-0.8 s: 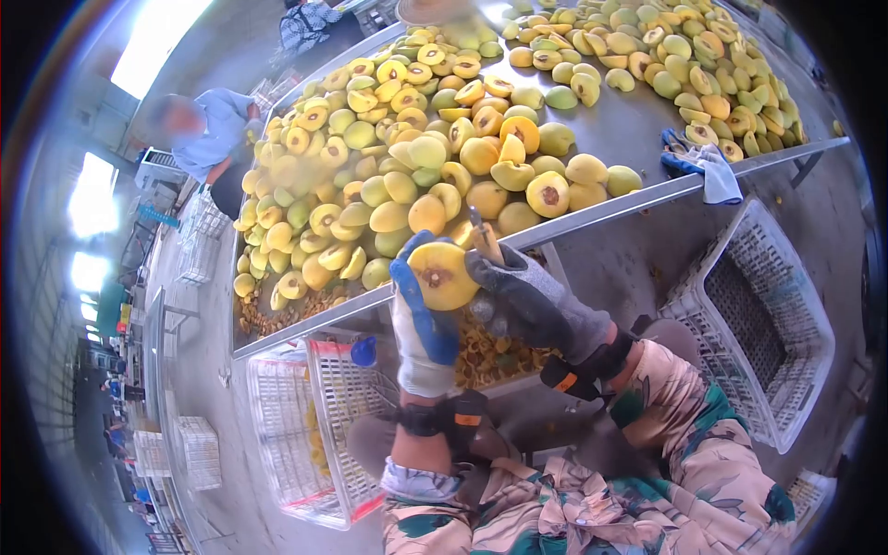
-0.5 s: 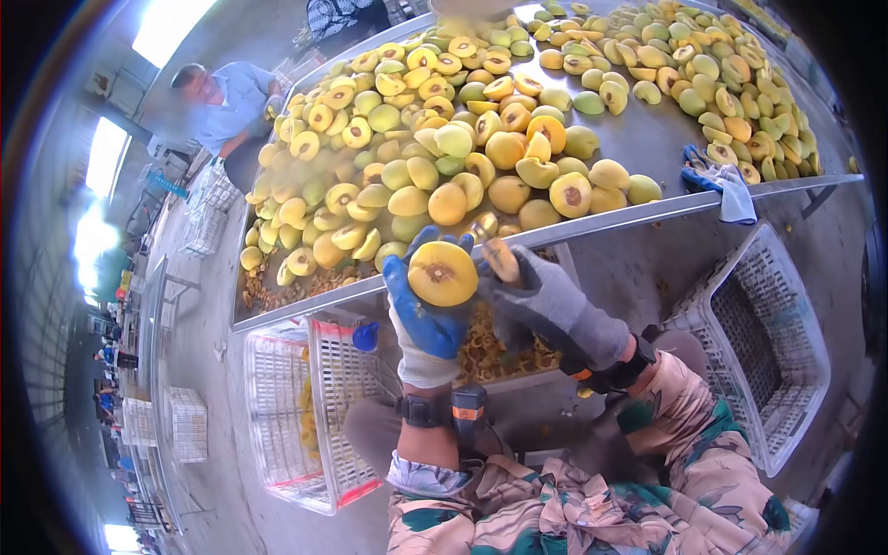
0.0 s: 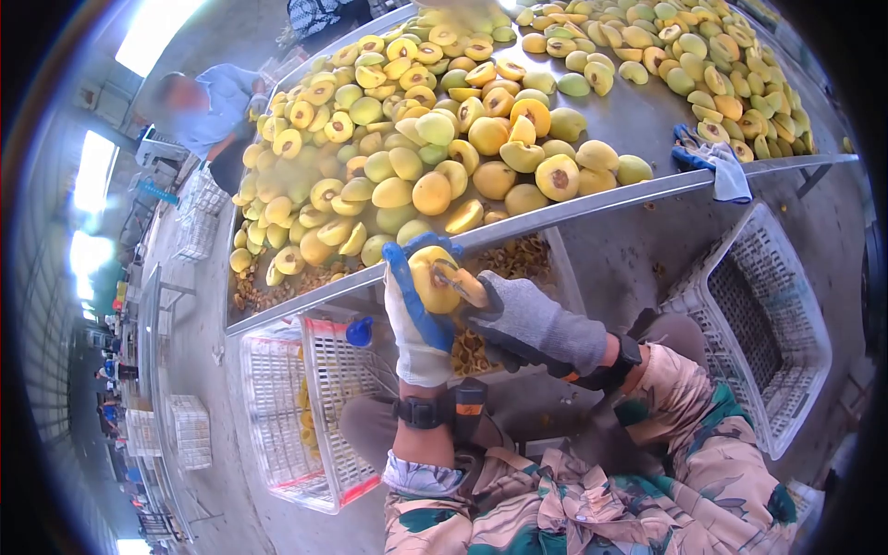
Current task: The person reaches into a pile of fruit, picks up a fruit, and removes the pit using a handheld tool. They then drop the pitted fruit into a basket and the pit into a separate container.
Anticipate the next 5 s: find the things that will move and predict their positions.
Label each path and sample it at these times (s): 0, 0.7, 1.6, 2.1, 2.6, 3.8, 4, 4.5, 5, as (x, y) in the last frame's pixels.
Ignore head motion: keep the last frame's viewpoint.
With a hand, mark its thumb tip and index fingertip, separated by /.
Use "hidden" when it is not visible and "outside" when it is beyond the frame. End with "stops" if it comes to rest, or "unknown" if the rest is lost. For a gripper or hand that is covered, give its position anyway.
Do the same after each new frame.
yellow peach half: (434, 279) (439, 280) (461, 275) (457, 268) (430, 276) hidden hidden hidden hidden
wooden-handled pitting tool: (465, 286) (464, 301) (470, 302) (461, 300) (430, 313) (461, 278) (448, 269) (456, 272) (459, 274)
yellow peach half: (334, 232) (334, 232) (334, 232) (334, 232) (334, 232) (329, 231) (356, 241) (418, 256) (431, 255)
left hand: (385, 254)/(424, 238) (393, 259)/(421, 248) (415, 233)/(452, 250) (402, 232)/(459, 235) (381, 252)/(438, 244) (339, 235)/(318, 220) (352, 239)/(344, 219) (392, 244)/(408, 224) (400, 243)/(417, 221)
right hand: (464, 316)/(476, 302) (460, 339)/(454, 326) (469, 355)/(462, 349) (469, 351)/(452, 348) (448, 343)/(436, 356) (457, 318)/(462, 325) (443, 308)/(445, 316) (448, 301)/(452, 312) (447, 299)/(450, 309)

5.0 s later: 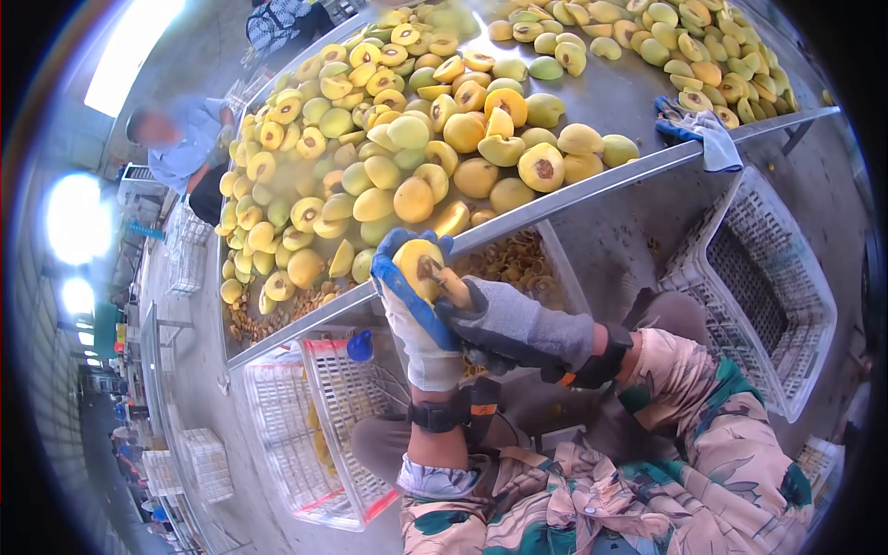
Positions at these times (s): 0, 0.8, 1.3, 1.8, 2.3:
wooden-handled pitting tool: (451, 286) (451, 312) (448, 313) (449, 320) (443, 322)
yellow peach half: (419, 269) (431, 293) (429, 296) (434, 295) (427, 298)
left hand: (384, 262)/(400, 235) (382, 254)/(430, 253) (380, 259)/(424, 256) (379, 263)/(434, 261) (368, 273)/(429, 262)
right hand: (442, 314)/(446, 322) (456, 344)/(460, 354) (459, 364)/(445, 358) (476, 377)/(461, 372) (451, 366)/(444, 363)

